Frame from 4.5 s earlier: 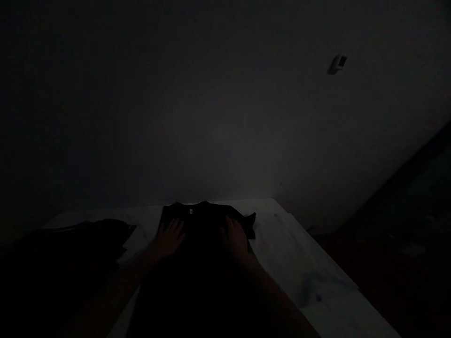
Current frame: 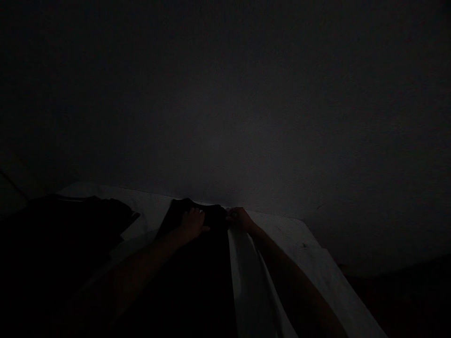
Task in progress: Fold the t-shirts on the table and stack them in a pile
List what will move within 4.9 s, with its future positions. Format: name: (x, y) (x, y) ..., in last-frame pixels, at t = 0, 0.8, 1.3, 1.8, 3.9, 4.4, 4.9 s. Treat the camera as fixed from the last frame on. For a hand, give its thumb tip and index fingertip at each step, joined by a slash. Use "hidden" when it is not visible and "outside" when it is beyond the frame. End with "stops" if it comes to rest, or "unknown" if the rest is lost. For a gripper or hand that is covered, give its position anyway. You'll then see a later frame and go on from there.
black t-shirt: (189, 277) (191, 272) (188, 275) (189, 283) outside outside outside
left hand: (207, 228)/(203, 218) (202, 220)/(204, 216) (187, 214)/(190, 205) (200, 250)/(206, 237) outside outside unknown
right hand: (225, 218)/(226, 219) (226, 214)/(229, 216) (227, 213)/(231, 218) (236, 213)/(231, 208) outside outside outside

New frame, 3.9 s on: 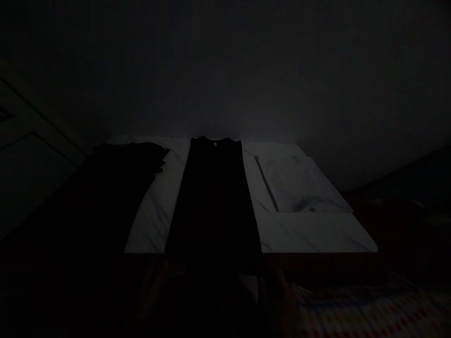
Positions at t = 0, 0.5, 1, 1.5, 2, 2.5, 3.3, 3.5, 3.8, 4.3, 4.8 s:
black t-shirt: (214, 207) (214, 211) (213, 210) (213, 209) (213, 212) (212, 213) (212, 202) (211, 203) (211, 199) stops
left hand: (170, 264)/(172, 261) (167, 265)/(166, 261) (162, 275)/(164, 255) (173, 263)/(178, 239) (165, 278)/(175, 258) (166, 172)/(170, 171) (191, 160)/(191, 159) (190, 158)/(189, 157) (203, 165)/(207, 157) (248, 190)/(253, 182) (249, 190)/(254, 185)
right hand: (261, 275)/(261, 267) (257, 273)/(257, 259) (267, 265)/(258, 252) (258, 255)/(243, 241) (256, 269)/(245, 259) (273, 194)/(265, 194) (240, 165)/(239, 167) (240, 165)/(240, 165) (246, 176)/(249, 173) (250, 217)/(249, 213) (251, 215)/(246, 217)

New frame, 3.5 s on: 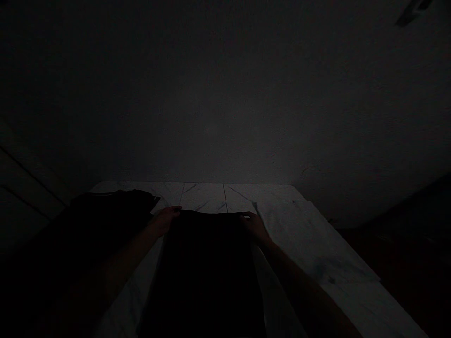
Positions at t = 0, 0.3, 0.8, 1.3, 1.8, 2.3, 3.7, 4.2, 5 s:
black t-shirt: (206, 272) (207, 272) (207, 272) (208, 274) (208, 272) (209, 273) (207, 275) (208, 271) (208, 258)
left hand: (183, 211)/(182, 207) (198, 224)/(202, 212) (252, 255)/(257, 242) (254, 256)/(259, 246) (252, 254)/(254, 236) (251, 248)/(249, 229) (203, 252)/(206, 235) (191, 227)/(190, 214) (197, 218)/(196, 207)
right hand: (239, 216)/(239, 215) (248, 236)/(250, 228) (260, 308)/(256, 294) (260, 309)/(254, 307) (263, 316)/(258, 319) (264, 327)/(259, 310) (240, 284)/(241, 260) (226, 234)/(230, 219) (219, 219)/(218, 207)

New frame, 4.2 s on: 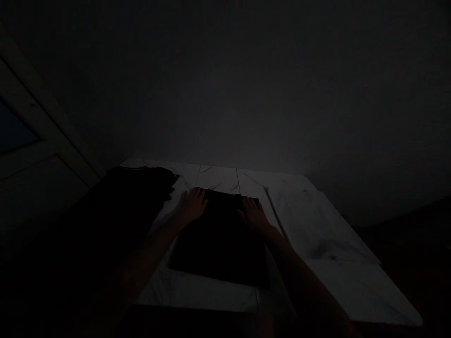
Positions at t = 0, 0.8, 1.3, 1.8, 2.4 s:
black t-shirt: (221, 237) (221, 228) (222, 219) stops
left hand: (208, 201)/(206, 191) (212, 195)/(211, 186) (213, 216)/(215, 205) (209, 238)/(213, 222) (178, 227)/(177, 219)
right hand: (238, 210)/(242, 199) (231, 198)/(231, 188) (226, 217)/(225, 204) (226, 244)/(223, 224) (259, 233)/(260, 222)

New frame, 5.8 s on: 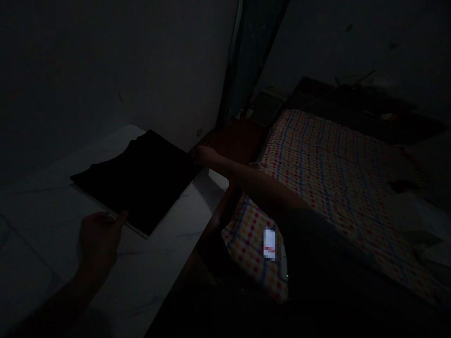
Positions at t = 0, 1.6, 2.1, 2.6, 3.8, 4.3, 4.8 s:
black t-shirt: (141, 180) (162, 173) stops

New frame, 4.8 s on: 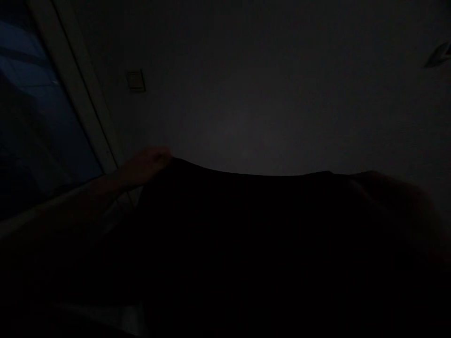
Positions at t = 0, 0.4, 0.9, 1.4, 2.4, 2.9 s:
black t-shirt: (247, 258) (238, 247) (235, 237) (235, 268) (236, 272) (230, 270)
left hand: (174, 157)/(166, 169) (215, 196)/(211, 199) (214, 194)/(213, 193) (182, 308)/(184, 285) (161, 320)/(172, 317) unknown
right hand: (332, 182)/(327, 188) (266, 207)/(266, 209) (262, 200)/(262, 196) outside/(288, 321) outside (257, 256)/(251, 253)

